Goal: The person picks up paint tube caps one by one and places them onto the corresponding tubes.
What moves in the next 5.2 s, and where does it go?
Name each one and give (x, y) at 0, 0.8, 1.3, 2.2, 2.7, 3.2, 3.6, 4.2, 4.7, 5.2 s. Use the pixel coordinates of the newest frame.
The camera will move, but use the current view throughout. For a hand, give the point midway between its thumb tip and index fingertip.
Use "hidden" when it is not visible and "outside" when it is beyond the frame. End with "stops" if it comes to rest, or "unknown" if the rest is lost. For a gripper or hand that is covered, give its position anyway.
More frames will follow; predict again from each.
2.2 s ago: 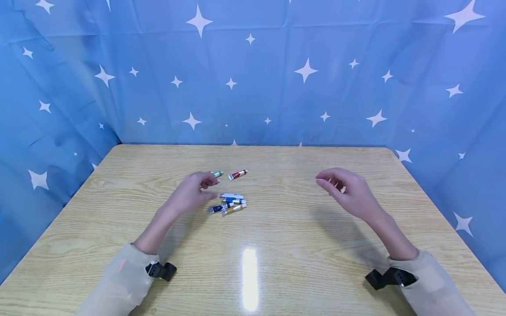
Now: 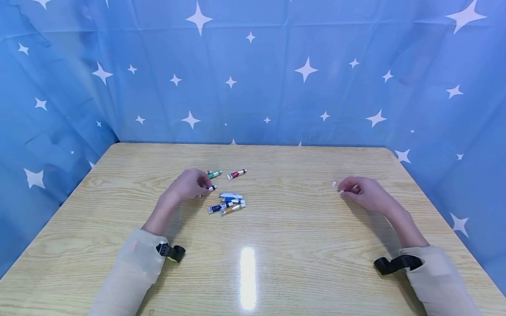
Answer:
dark purple paint tube: (207, 190) (208, 189) (216, 184) (239, 186) (251, 193) (261, 201) (266, 204) (267, 205) stops
small white tube cap: (342, 192) (335, 187) (330, 183) (309, 186) (298, 193) (288, 197) (283, 201) stops
left hand: (215, 191) (217, 190) (224, 187) (247, 190) (258, 198) (269, 204) (273, 207) (276, 209) (277, 209) (280, 210)
right hand: (347, 192) (346, 188) (337, 184) (317, 190) (306, 196) (296, 200) (291, 203) stops

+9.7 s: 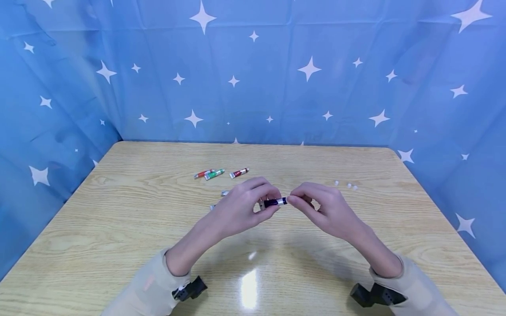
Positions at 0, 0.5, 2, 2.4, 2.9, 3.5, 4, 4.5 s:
dark purple paint tube: (274, 202) (271, 201) (232, 187) (224, 190) (217, 196) stops
small white tube cap: (288, 200) (285, 198) (243, 184) (234, 188) (226, 194) stops
left hand: (284, 205) (281, 202) (243, 190) (233, 192) (226, 198) (223, 199) (225, 194) (231, 181)
right hand: (297, 203) (296, 201) (311, 189) (315, 186) (321, 182) (326, 179) (335, 174) (345, 169)

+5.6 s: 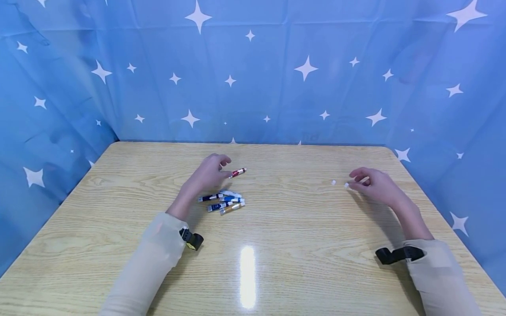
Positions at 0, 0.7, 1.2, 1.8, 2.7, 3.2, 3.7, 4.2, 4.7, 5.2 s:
dark red paint tube: (237, 173) (238, 172) (238, 176) (238, 176) (245, 174) (249, 177) (253, 183) (257, 189) (259, 197) (264, 201)
small white tube cap: hidden (352, 187) (352, 187) (350, 186) (340, 173) (328, 173) (314, 178) (303, 184) (293, 190) (284, 198)
left hand: (237, 168) (242, 172) (243, 178) (243, 178) (248, 178) (252, 181) (256, 186) (260, 193) (262, 202) (267, 206)
right hand: (355, 181) (356, 188) (357, 188) (357, 187) (347, 175) (335, 175) (322, 181) (311, 188) (300, 193) (291, 200)

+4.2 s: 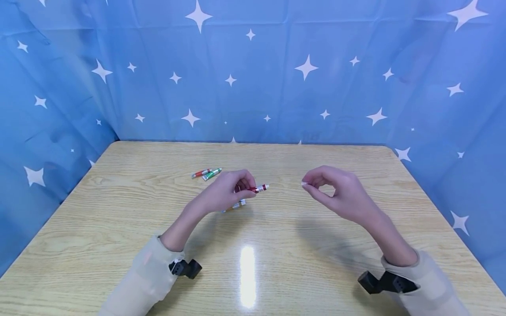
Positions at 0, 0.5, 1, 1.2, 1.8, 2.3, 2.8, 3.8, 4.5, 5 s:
dark red paint tube: (258, 189) (259, 196) (264, 200) (265, 201) (268, 203) (270, 201) stops
small white tube cap: (304, 183) (293, 190) (284, 197) (281, 199) (281, 200) (283, 198) stops
left hand: (261, 193) (263, 201) (268, 205) (269, 206) (271, 208) (273, 207) stops
right hand: (312, 187) (300, 193) (292, 200) (289, 202) (289, 204) (291, 201) stops

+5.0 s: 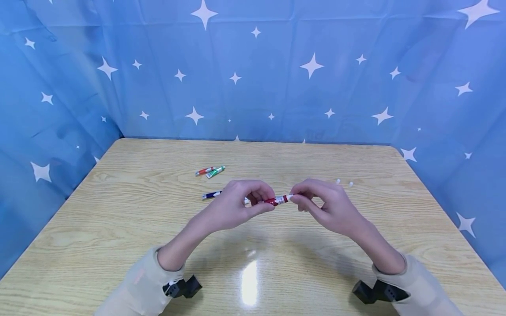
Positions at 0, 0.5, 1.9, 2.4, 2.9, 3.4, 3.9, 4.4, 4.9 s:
dark red paint tube: (276, 200) (277, 202) (276, 203) (275, 197) (271, 196) (252, 190) (236, 187) (221, 183) (214, 188)
small white tube cap: (290, 197) (288, 196) (288, 199) (290, 194) (284, 193) (265, 186) (248, 183) (232, 179) (224, 185)
left hand: (280, 207) (283, 210) (284, 208) (284, 203) (277, 200) (260, 194) (244, 191) (228, 186) (219, 191)
right hand: (299, 200) (295, 201) (295, 199) (297, 194) (295, 195) (298, 190) (306, 185) (309, 184) (311, 183)

